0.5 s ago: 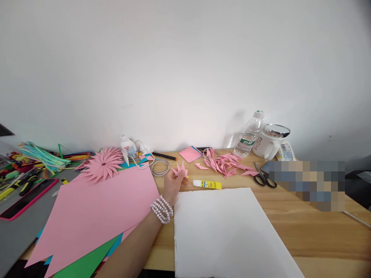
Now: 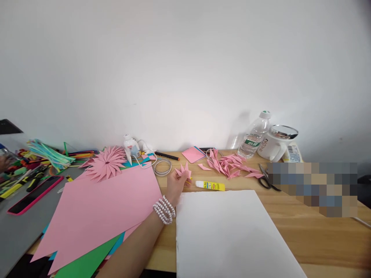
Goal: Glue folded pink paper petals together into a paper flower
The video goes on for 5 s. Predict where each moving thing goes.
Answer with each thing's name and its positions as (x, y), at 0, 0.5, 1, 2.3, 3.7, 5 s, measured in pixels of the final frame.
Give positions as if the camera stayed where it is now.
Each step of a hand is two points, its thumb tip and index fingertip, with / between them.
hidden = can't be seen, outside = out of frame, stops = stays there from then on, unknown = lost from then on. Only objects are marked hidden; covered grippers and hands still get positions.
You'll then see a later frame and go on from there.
small pink paper flower in progress: (184, 172) (188, 175) (196, 178) (198, 178) (185, 170) (192, 172)
yellow and white glue stick: (211, 185) (211, 185) hidden hidden (213, 173) (218, 162)
left hand: (202, 170)/(199, 174) (206, 174)/(203, 180) (213, 178)/(213, 182) (212, 179)/(211, 184) (205, 171)/(205, 177) (212, 176)/(209, 183)

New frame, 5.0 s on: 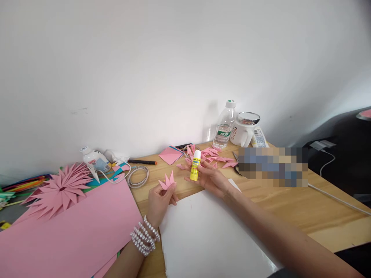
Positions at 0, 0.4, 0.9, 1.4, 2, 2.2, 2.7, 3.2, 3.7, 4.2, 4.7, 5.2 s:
small pink paper flower in progress: (168, 184) (174, 188) (178, 190) (177, 188) (159, 182) (160, 185) (160, 184) (157, 180) (159, 180) (159, 180) (159, 180) (163, 182)
yellow and white glue stick: (195, 166) (195, 165) (194, 166) (200, 157) (183, 167) (181, 169) (183, 172) (182, 180) (182, 179) (183, 179) (181, 185) (185, 176)
folded pink paper petal: (182, 167) (182, 167) (182, 167) (182, 167) (178, 173) (177, 175) (176, 170) stops
left hand: (190, 183)/(189, 192) (194, 187)/(192, 198) (197, 191)/(194, 195) (197, 189)/(194, 194) (181, 180)/(182, 180) (183, 182)/(183, 183) (180, 181)/(179, 184) (177, 178)/(178, 180) (177, 179)/(177, 182) (178, 181)/(178, 184) (177, 180)/(175, 185) (179, 182)/(176, 188)
right hand: (210, 166)/(207, 158) (209, 165)/(205, 159) (209, 165)/(205, 158) (203, 164)/(208, 164) (198, 172)/(196, 165) (194, 172)/(195, 168) (195, 173)/(193, 172) (191, 184)/(191, 177) (192, 182)/(192, 178) (193, 181)/(192, 177) (192, 188)/(191, 183) (195, 178)/(194, 174)

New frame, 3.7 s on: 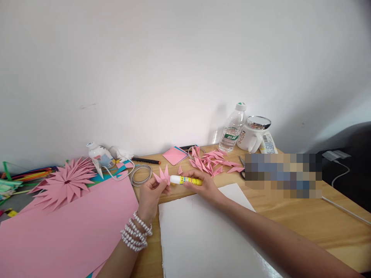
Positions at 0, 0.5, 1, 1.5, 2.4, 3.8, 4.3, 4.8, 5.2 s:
small pink paper flower in progress: (163, 178) (163, 179) (163, 178) (167, 181) (165, 181) (180, 192) (182, 194) stops
yellow and white glue stick: (186, 180) (186, 180) (185, 185) (189, 177) (188, 180) (195, 169) (193, 176) stops
left hand: (181, 179)/(181, 182) (182, 181)/(182, 184) (181, 180)/(179, 185) (183, 182)/(179, 188) (182, 182)/(179, 188) (188, 192)/(194, 191) (190, 194)/(195, 192) stops
right hand: (196, 183)/(196, 179) (197, 183)/(196, 178) (196, 189)/(195, 184) (199, 180)/(199, 175) (199, 183)/(198, 177) (209, 165)/(207, 162) (206, 172)/(208, 163) stops

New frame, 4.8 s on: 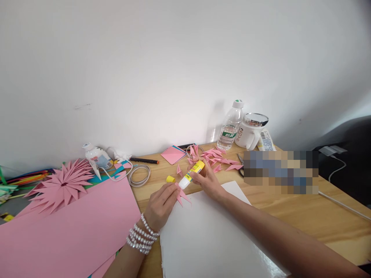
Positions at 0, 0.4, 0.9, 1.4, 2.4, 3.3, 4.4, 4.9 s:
small pink paper flower in progress: (181, 195) (181, 196) (183, 196) (185, 198) (184, 200) (163, 181) (171, 183) (172, 184)
yellow and white glue stick: (191, 175) (191, 175) (192, 174) (192, 172) (188, 166) (186, 167) (186, 172) (186, 173)
folded pink paper petal: (178, 169) (178, 169) (178, 169) (178, 169) (178, 169) (180, 171) (178, 177) (179, 180)
left hand: (188, 193)/(194, 191) (188, 195)/(194, 191) (188, 196)/(195, 190) (190, 199)/(198, 194) (189, 203)/(197, 198) (181, 180)/(179, 181) (189, 184)/(189, 183) (190, 184)/(191, 184)
right hand: (203, 172)/(206, 162) (203, 172)/(207, 163) (203, 172)/(207, 164) (203, 170)/(209, 164) (205, 167)/(202, 170) (195, 177)/(191, 175) (195, 181)/(191, 174) (193, 181)/(192, 182)

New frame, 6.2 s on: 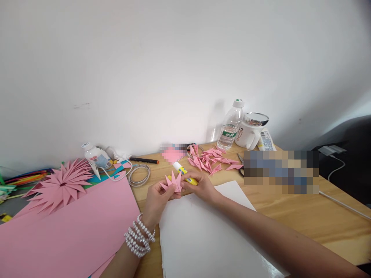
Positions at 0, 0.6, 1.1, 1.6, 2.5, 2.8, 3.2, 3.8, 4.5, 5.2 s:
small pink paper flower in progress: (172, 184) (172, 185) (172, 185) (173, 185) (171, 186) (172, 188) (174, 185) (178, 189) (174, 187) (159, 178)
left hand: (191, 184)/(191, 187) (189, 183)/(190, 186) (190, 184)/(191, 186) (191, 184)/(191, 187) (193, 185)/(191, 189) (197, 188)/(192, 193) (196, 187)/(196, 189) (195, 185)/(200, 193) (197, 191)/(195, 193) (177, 178)/(177, 181)
right hand: (192, 182)/(192, 185) (191, 190)/(190, 183) (191, 191)/(192, 184) (192, 193)/(196, 181) (190, 193)/(197, 178) (193, 183)/(198, 175) (194, 181)/(201, 173) (194, 184)/(201, 172) (193, 185)/(198, 173) (197, 178)/(199, 169)

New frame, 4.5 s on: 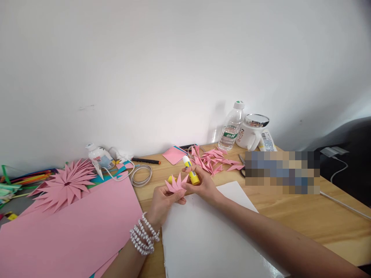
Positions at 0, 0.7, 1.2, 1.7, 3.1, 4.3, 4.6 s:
small pink paper flower in progress: (177, 186) (161, 178) (162, 180) stops
yellow and white glue stick: (191, 171) (190, 174) (186, 184) (186, 186) (186, 187) (188, 179) (187, 182)
left hand: (199, 190)/(197, 193) (180, 178)/(179, 181) (181, 179)/(181, 182) stops
right hand: (195, 185)/(200, 173) (199, 178)/(201, 169) (196, 186)/(193, 179) (196, 189)/(192, 180) (196, 190)/(193, 183) (198, 182)/(197, 176) (197, 185)/(194, 178)

